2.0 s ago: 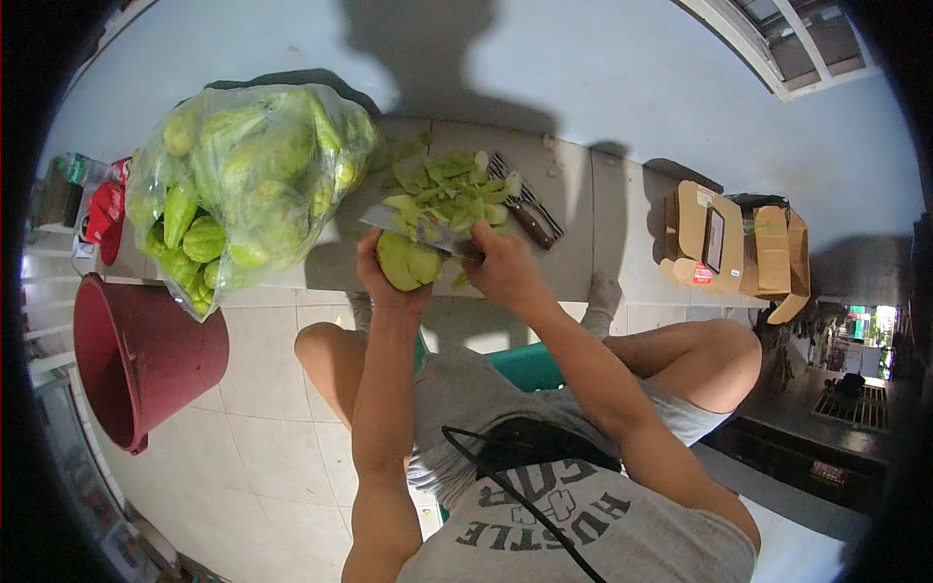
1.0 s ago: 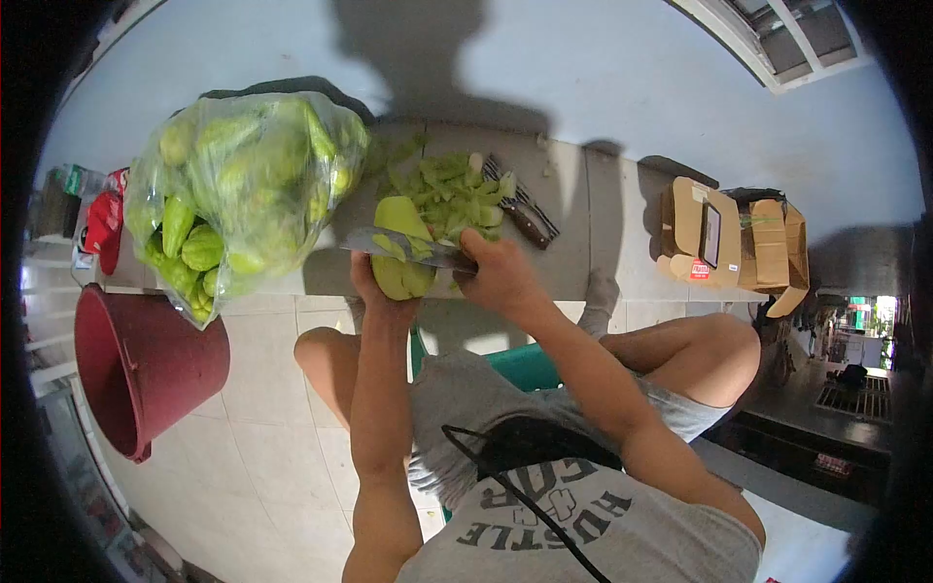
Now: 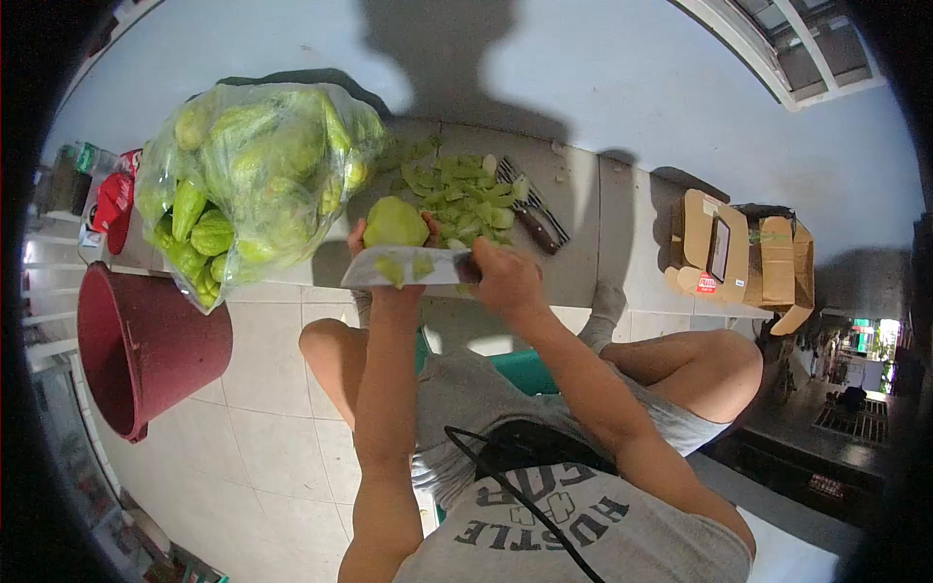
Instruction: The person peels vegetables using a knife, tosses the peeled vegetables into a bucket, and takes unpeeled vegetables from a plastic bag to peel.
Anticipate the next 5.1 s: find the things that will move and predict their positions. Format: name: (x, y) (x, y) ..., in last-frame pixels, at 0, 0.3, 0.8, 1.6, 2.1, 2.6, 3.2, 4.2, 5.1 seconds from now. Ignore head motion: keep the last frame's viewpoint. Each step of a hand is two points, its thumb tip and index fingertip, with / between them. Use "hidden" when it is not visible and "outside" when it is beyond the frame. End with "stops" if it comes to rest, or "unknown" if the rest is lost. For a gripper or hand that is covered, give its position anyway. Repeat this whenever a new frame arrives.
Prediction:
peeled green chayote: (395, 233) (408, 240) (412, 239) (417, 242) (422, 253) (418, 241) (415, 232) (423, 243) (419, 241)
large broad-bladed kitchen knife: (437, 267) (427, 267) (434, 257) (442, 253) (468, 231) (486, 219) (433, 260) (448, 248) (451, 249)
left hand: (355, 225)/(389, 206) (368, 232)/(401, 216) (375, 230)/(407, 210) (375, 237)/(413, 214) (385, 241)/(424, 214) (378, 232)/(418, 200) (380, 228)/(413, 209) (384, 238)/(412, 215) (376, 242)/(418, 209)
right hand: (470, 265)/(483, 257) (465, 261)/(471, 259) (469, 257)/(481, 251) (477, 265)/(486, 247) (489, 248)/(498, 231) (499, 231)/(509, 216) (466, 254)/(481, 251) (482, 254)/(491, 236) (486, 256)/(496, 241)

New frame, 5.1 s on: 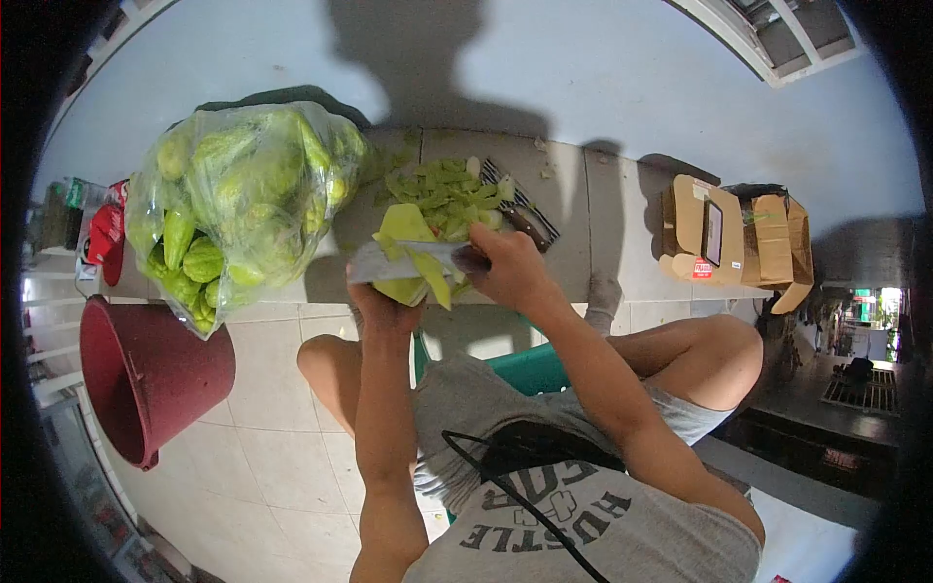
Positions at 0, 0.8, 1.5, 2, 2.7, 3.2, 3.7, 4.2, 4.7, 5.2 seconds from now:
peeled green chayote: (404, 254) (407, 248) (407, 256) (410, 256) (409, 234) (410, 237) (412, 241) (408, 253) (407, 255) (390, 243)
large broad-bladed kitchen knife: (437, 258) (419, 279) (435, 256) (430, 262) (480, 219) (460, 226) (428, 252) (436, 243) (456, 221) (483, 226)
left hand: (360, 259)/(401, 221) (374, 240)/(407, 221) (375, 243)/(402, 224) (377, 246)/(405, 223) (414, 239)/(390, 202) (380, 221)/(402, 208) (376, 227)/(408, 213) (366, 238)/(404, 218) (372, 236)/(412, 215) (348, 228)/(388, 208)
right hand: (473, 262)/(481, 246) (455, 270)/(466, 261) (466, 261)/(476, 247) (464, 265)/(475, 250) (498, 239)/(504, 226) (481, 250)/(495, 235) (463, 250)/(474, 242) (466, 253)/(476, 239) (481, 240)/(488, 227) (493, 245)/(503, 235)

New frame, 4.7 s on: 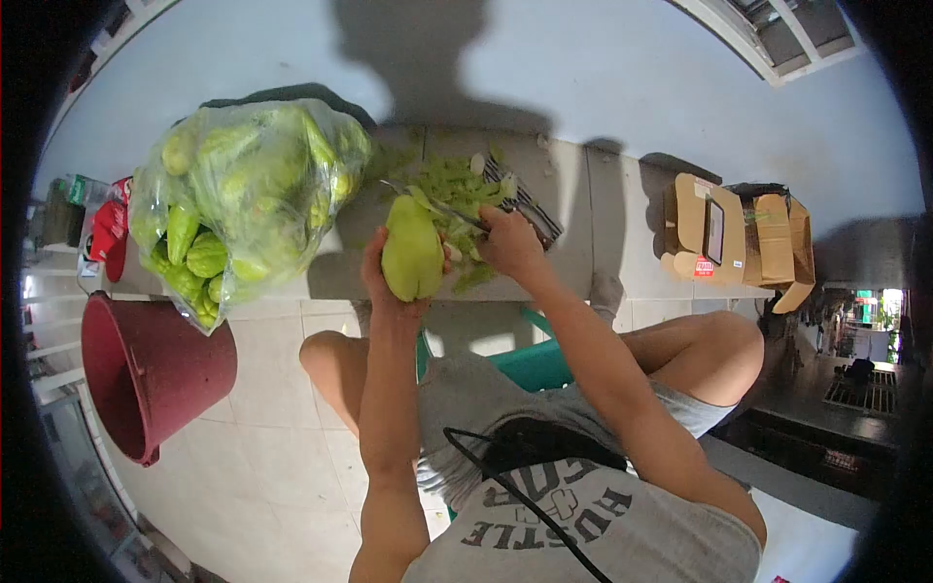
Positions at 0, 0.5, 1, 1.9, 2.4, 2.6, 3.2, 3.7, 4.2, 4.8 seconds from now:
peeled green chayote: (411, 249) (394, 237) (395, 238) (399, 248) (402, 247) (399, 251) (395, 242) (394, 238) (391, 243) (400, 241)
large broad-bladed kitchen knife: (459, 217) (486, 222) (422, 266) (446, 238) (433, 255) (447, 235) (485, 221) (421, 267) (442, 243) (435, 251)
left hand: (376, 230)/(416, 210) (352, 222)/(392, 203) (360, 228)/(397, 212) (356, 234)/(397, 206) (362, 240)/(401, 214) (357, 235)/(400, 211) (351, 234)/(395, 203) (351, 225)/(394, 209) (347, 234)/(382, 215) (360, 239)/(392, 218)
right hand: (484, 236)/(491, 223) (496, 241)/(506, 231) (456, 257)/(467, 250) (473, 256)/(483, 244) (466, 266)/(471, 248) (474, 253)/(481, 238) (496, 248)/(503, 236) (461, 261)/(468, 256) (471, 251)/(485, 243) (465, 256)/(479, 244)

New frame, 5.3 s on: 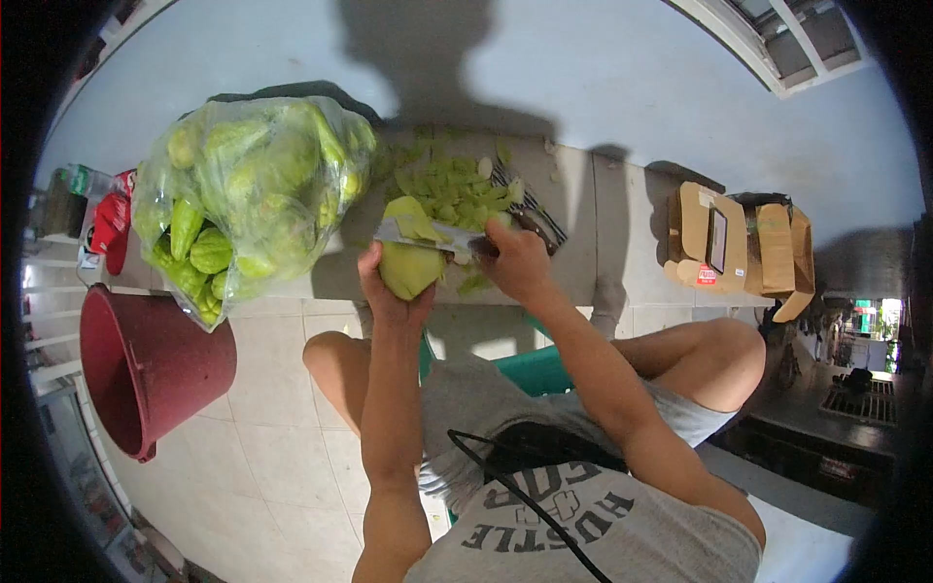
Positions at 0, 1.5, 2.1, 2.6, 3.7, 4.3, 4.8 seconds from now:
large broad-bladed kitchen knife: (453, 239) (439, 263) (461, 250) (461, 244) (489, 220) (435, 269) (444, 258)
right hand: (478, 246)/(493, 239) (467, 255)/(483, 251) (487, 264)/(496, 250) (485, 255)/(495, 242) (494, 239)/(501, 222) (461, 265)/(479, 257) (477, 262)/(490, 249)

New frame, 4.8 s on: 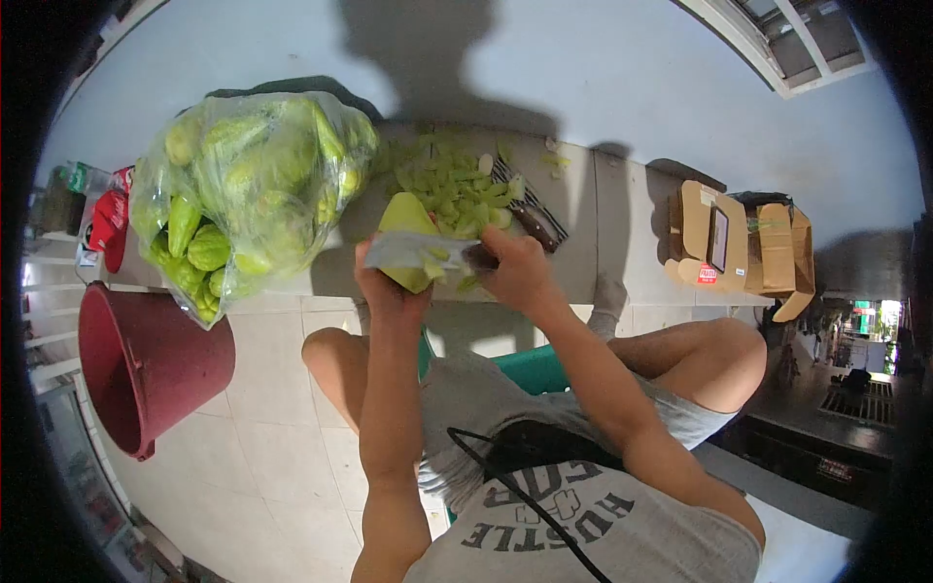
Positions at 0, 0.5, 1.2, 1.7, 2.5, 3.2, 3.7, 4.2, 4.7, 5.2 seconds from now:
peeled green chayote: (407, 242) (413, 244) (412, 234) (413, 238) (418, 240) (437, 240) (418, 229) (406, 230) (404, 245) (408, 245)
large broad-bladed kitchen knife: (445, 255) (444, 257) (438, 265) (440, 261) (501, 216) (493, 209) (500, 221) (490, 232) (440, 256) (438, 249)
left hand: (371, 238)/(402, 209) (374, 242)/(401, 219) (375, 231)/(407, 209) (380, 234)/(408, 212) (385, 228)/(421, 205) (413, 226)/(445, 213) (382, 216)/(432, 201) (360, 227)/(400, 203) (376, 218)/(399, 213) (380, 215)/(402, 210)
right hand: (478, 260)/(491, 247) (478, 260)/(488, 250) (469, 258)/(486, 253) (474, 259)/(488, 248) (507, 238)/(513, 221) (501, 245)/(513, 243) (506, 257)/(515, 257) (498, 262)/(503, 261) (464, 285)/(467, 276) (455, 288)/(460, 274)

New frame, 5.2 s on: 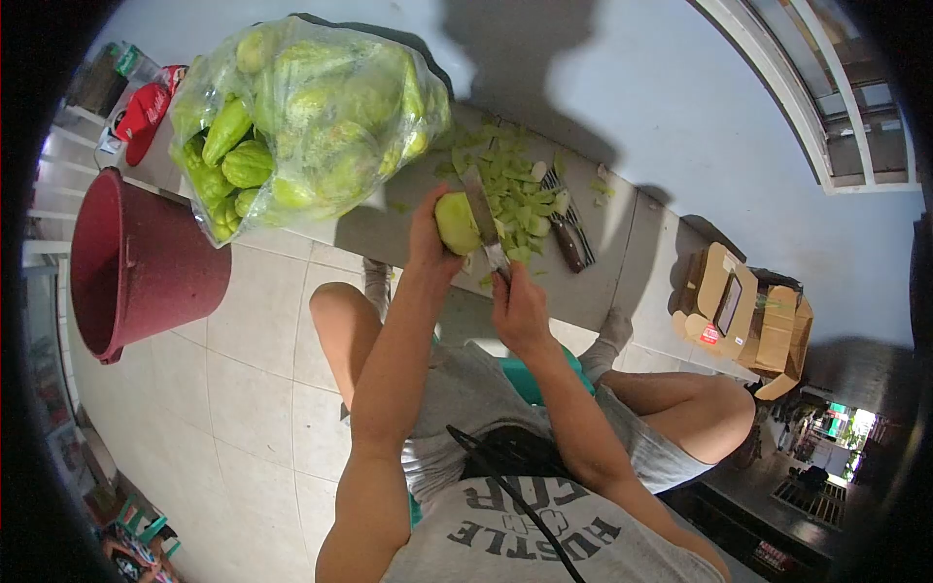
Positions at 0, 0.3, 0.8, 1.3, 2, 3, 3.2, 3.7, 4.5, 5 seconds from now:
peeled green chayote: (459, 223) (461, 225) (469, 226) (490, 222) (506, 229) (506, 232) (508, 225) (510, 232) (494, 214) (495, 196)
large broad-bladed kitchen knife: (490, 236) (486, 231) (491, 222) (519, 205) (539, 219) (493, 244) (491, 242) (495, 249) (474, 253) (476, 241)
left hand: (442, 186)/(463, 188) (443, 189)/(462, 190) (449, 197)/(466, 197) (456, 196)/(472, 195) (500, 225)/(501, 198) (499, 226)/(492, 215) (495, 222)/(495, 209) (475, 226)/(501, 198) (475, 231)/(473, 195) (477, 206)/(484, 186)
right hand: (496, 278)/(503, 266) (491, 273)/(501, 260) (488, 270)/(499, 253) (519, 260)/(525, 248) (509, 266)/(511, 253) (502, 272)/(501, 271) (490, 266)/(491, 268) (503, 275)/(502, 278) (478, 275)/(481, 281) (478, 259)/(484, 267)

